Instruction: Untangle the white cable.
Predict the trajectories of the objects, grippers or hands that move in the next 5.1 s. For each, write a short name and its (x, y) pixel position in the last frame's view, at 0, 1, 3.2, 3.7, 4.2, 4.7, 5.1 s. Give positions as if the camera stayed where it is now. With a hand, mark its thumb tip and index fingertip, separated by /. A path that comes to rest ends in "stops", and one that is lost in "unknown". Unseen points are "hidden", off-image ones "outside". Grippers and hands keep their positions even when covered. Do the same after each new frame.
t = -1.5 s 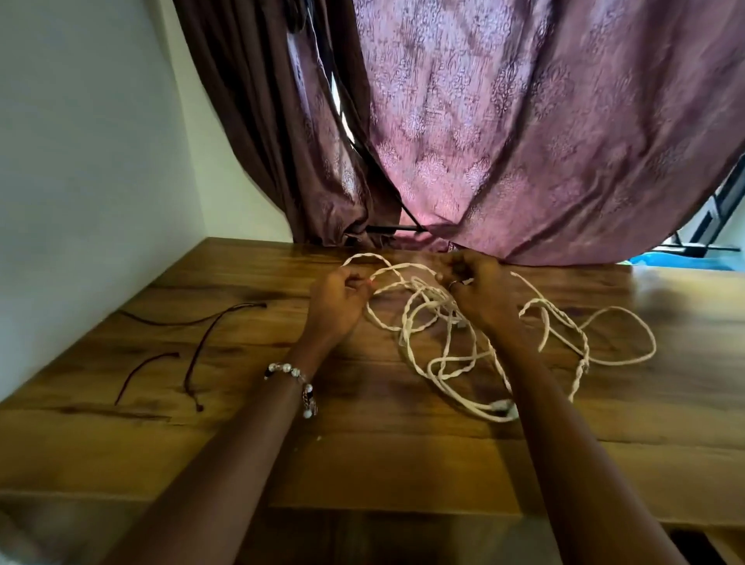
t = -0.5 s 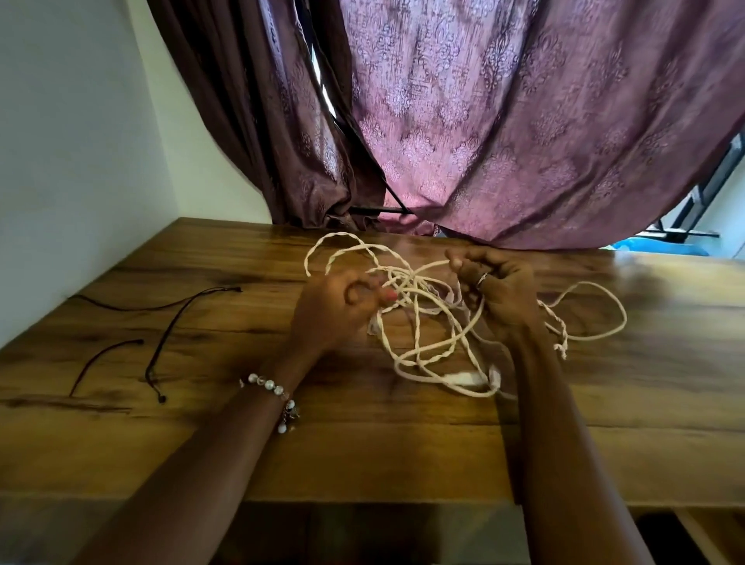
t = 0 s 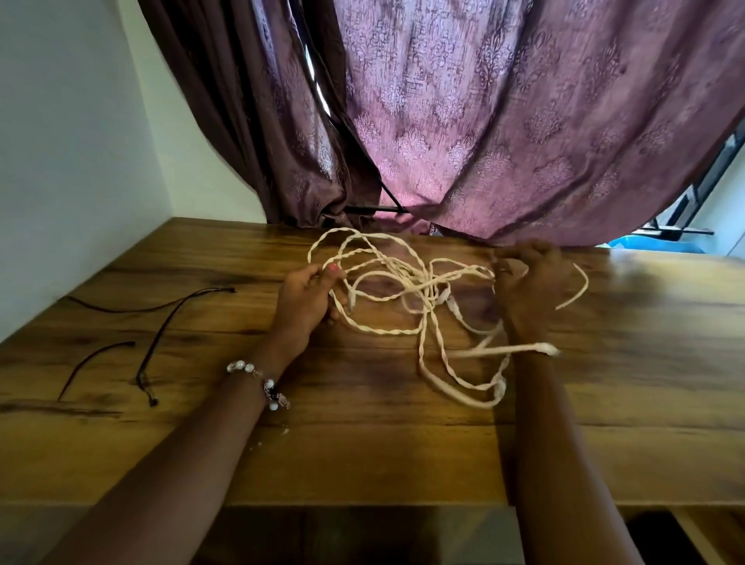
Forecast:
smooth white ethernet cable: (433, 297) (439, 277) (432, 300) (409, 292) (422, 310) (425, 308) (419, 298)
twisted white cable: (390, 283) (381, 283) (384, 285) (363, 279) (370, 289) (386, 293) (383, 290)
left hand: (334, 262)/(345, 275) (295, 250)/(306, 252) (330, 244)/(334, 249) (328, 199)/(338, 212) (357, 234)/(362, 217) (377, 334)/(395, 275) (355, 277)/(371, 248)
right hand: (499, 254)/(496, 244) (476, 287)/(486, 253) (520, 243)/(522, 234) (434, 298)/(424, 293) (505, 275)/(484, 293) (458, 321)/(444, 325) (470, 304)/(455, 291)

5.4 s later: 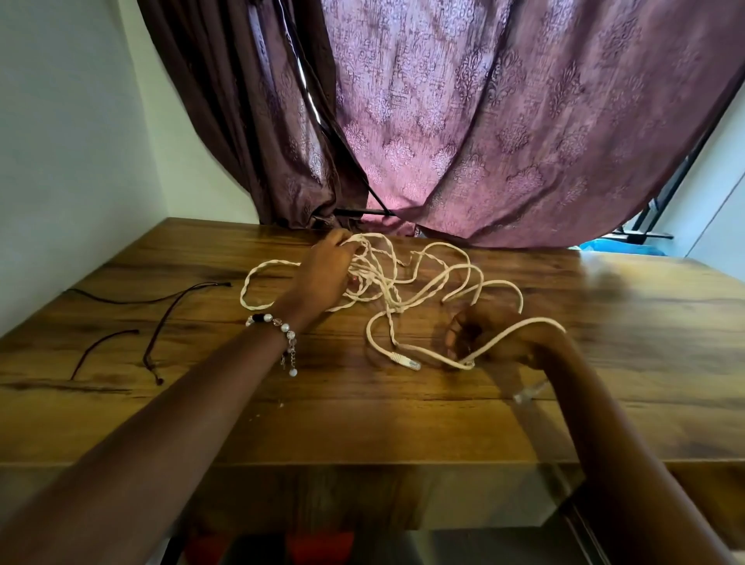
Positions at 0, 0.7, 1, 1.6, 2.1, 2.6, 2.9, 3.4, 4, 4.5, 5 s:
smooth white ethernet cable: (413, 297) (410, 283) (394, 262) (385, 241) (376, 258) (393, 278) (393, 197) (400, 165) (392, 212) (374, 147) (371, 155)
twisted white cable: (370, 280) (367, 283) (364, 286) (368, 292) (364, 298) (369, 301) (377, 298) (397, 304) (397, 304) (433, 280) (408, 309)
left hand: (345, 272)/(359, 236) (373, 245)/(371, 234) (359, 290)/(361, 258) (352, 297)/(355, 254) (350, 282)/(359, 268) (349, 288)/(361, 273) (353, 285)/(362, 269) (401, 237)/(401, 216) (401, 228)/(407, 224) (278, 145)/(292, 139) (324, 184)/(330, 181)
right hand: (456, 337)/(448, 335) (439, 273)/(457, 293) (415, 243)/(404, 233) (492, 142)/(489, 130) (391, 305)/(381, 270) (403, 297)/(412, 282) (482, 161)/(473, 168) (496, 116)/(484, 130) (407, 278)/(411, 268) (495, 269)/(484, 252) (395, 279)/(405, 257)

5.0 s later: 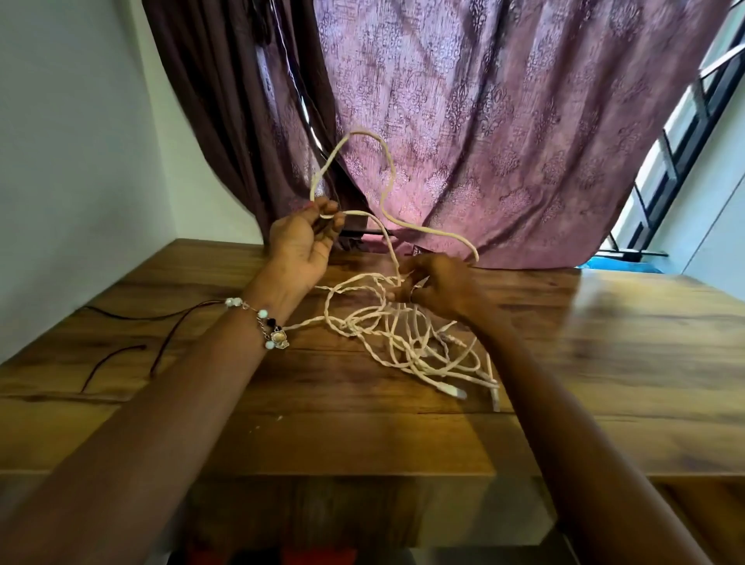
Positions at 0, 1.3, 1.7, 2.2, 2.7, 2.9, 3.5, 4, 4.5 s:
smooth white ethernet cable: (367, 181) (493, 191) (460, 219) (405, 221) (354, 204) (350, 234) (377, 239) (425, 142) (391, 172)
twisted white cable: (402, 324) (400, 304) (407, 313) (408, 312) (408, 318) (409, 318) (422, 321) (407, 318) (407, 318)
left hand: (323, 207)/(329, 204) (412, 311)/(419, 312) (423, 277)/(427, 278) (374, 233)/(381, 235) (288, 212)/(285, 204) (277, 229)/(269, 222) (342, 225)/(342, 213) (355, 186)/(366, 181) (309, 177)/(320, 195)
right hand: (390, 295)/(400, 275) (487, 178)/(494, 177) (438, 245)/(433, 247) (442, 311)/(423, 300) (459, 325)/(460, 320) (487, 335)/(489, 313) (495, 325)/(491, 288) (474, 183)/(465, 165) (401, 182)/(389, 193)

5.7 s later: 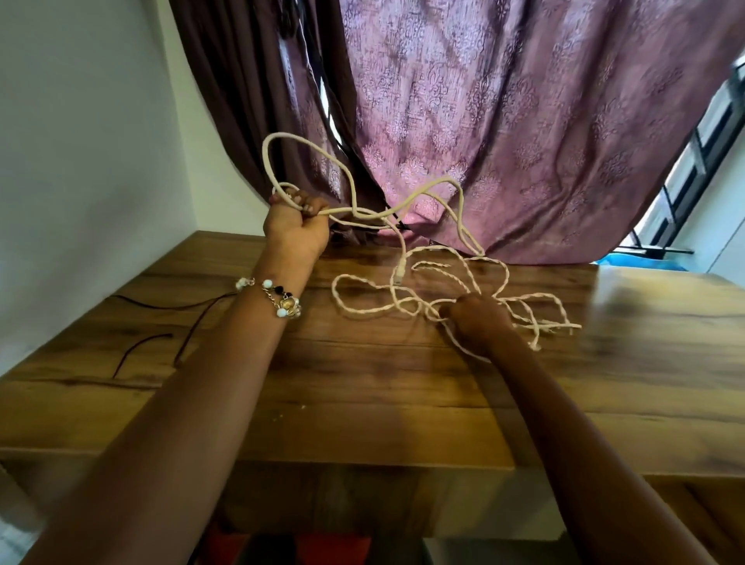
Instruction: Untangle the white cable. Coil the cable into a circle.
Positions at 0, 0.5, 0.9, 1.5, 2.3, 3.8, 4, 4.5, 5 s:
smooth white ethernet cable: (355, 210) (367, 244) (339, 273) (370, 284) (376, 243) (366, 248) (355, 253) (350, 251) (371, 272)
twisted white cable: (466, 303) (501, 309) (542, 321) (532, 319) stops
left hand: (305, 199)/(294, 198) (327, 224)/(309, 227) (287, 249)/(287, 245) (353, 227)/(374, 248) (333, 226)/(348, 236) (316, 219)/(337, 222) (300, 218)/(317, 217) (329, 236)/(331, 222) (352, 254)/(364, 272)
right hand: (443, 317)/(440, 315) (410, 314)/(414, 282) (471, 311)/(466, 302) (381, 253)/(372, 214) (411, 233)/(400, 233) (384, 281)/(376, 239) (370, 281)/(372, 276) (350, 279)/(345, 277) (419, 261)/(414, 250)

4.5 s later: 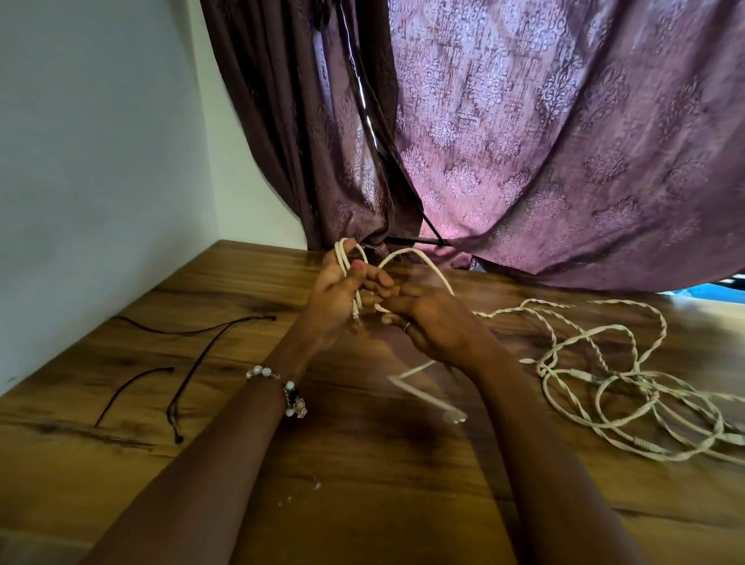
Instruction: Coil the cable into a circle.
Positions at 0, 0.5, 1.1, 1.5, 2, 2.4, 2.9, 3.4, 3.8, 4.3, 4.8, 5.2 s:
smooth white ethernet cable: (384, 280) (409, 306) (381, 276) (363, 284) (377, 311) (402, 300) (394, 311) (372, 296) (371, 287) (364, 286) (320, 255) (332, 288)
left hand: (360, 260)/(363, 243) (388, 286)/(401, 309) (325, 240)/(332, 264) (322, 236)/(334, 248) (381, 281)/(384, 289) (371, 277)/(389, 296) (380, 294)/(403, 312) (345, 254)/(349, 280) (347, 259)/(355, 274) (319, 236)/(336, 253) (247, 224)/(265, 242) (284, 229)/(303, 248)
right hand: (383, 316)/(377, 311) (468, 293)/(463, 280) (449, 300)/(443, 268) (395, 316)/(392, 300) (388, 323)/(390, 299) (436, 287)/(444, 277) (422, 286)/(430, 275) (466, 295)/(454, 282) (468, 269)/(472, 252) (410, 321)/(404, 288) (472, 314)/(465, 310) (410, 308)/(402, 295)

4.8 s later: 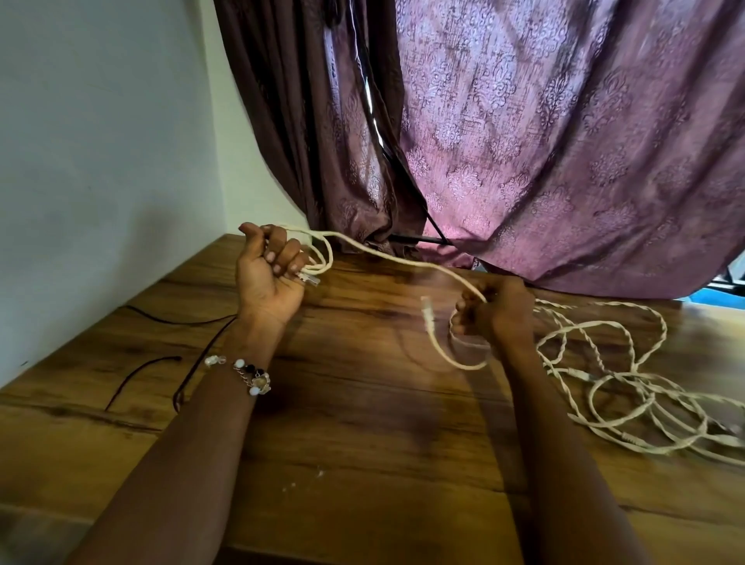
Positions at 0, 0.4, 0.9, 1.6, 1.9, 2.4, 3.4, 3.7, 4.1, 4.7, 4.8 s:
smooth white ethernet cable: (326, 250) (337, 282) (372, 303) (381, 282) (381, 279) (362, 266) (368, 268) (350, 289) (361, 257) (385, 294) (388, 298)
left hand: (255, 218)/(274, 236) (291, 224)/(310, 243) (381, 272)/(385, 302) (357, 245)/(362, 265) (350, 248)/(356, 266) (312, 238)/(337, 250) (384, 277)/(382, 290) (346, 248)/(357, 258) (309, 222)/(317, 253) (364, 254)/(364, 285) (361, 255)/(361, 278)
right hand: (473, 311)/(467, 307) (413, 305)/(405, 291) (409, 282)/(421, 269) (425, 279)/(421, 271) (423, 284)/(425, 261) (398, 276)/(393, 279) (426, 263)/(444, 260) (425, 301)/(418, 299) (421, 293)/(424, 301) (478, 276)/(463, 278) (460, 285)/(455, 292)

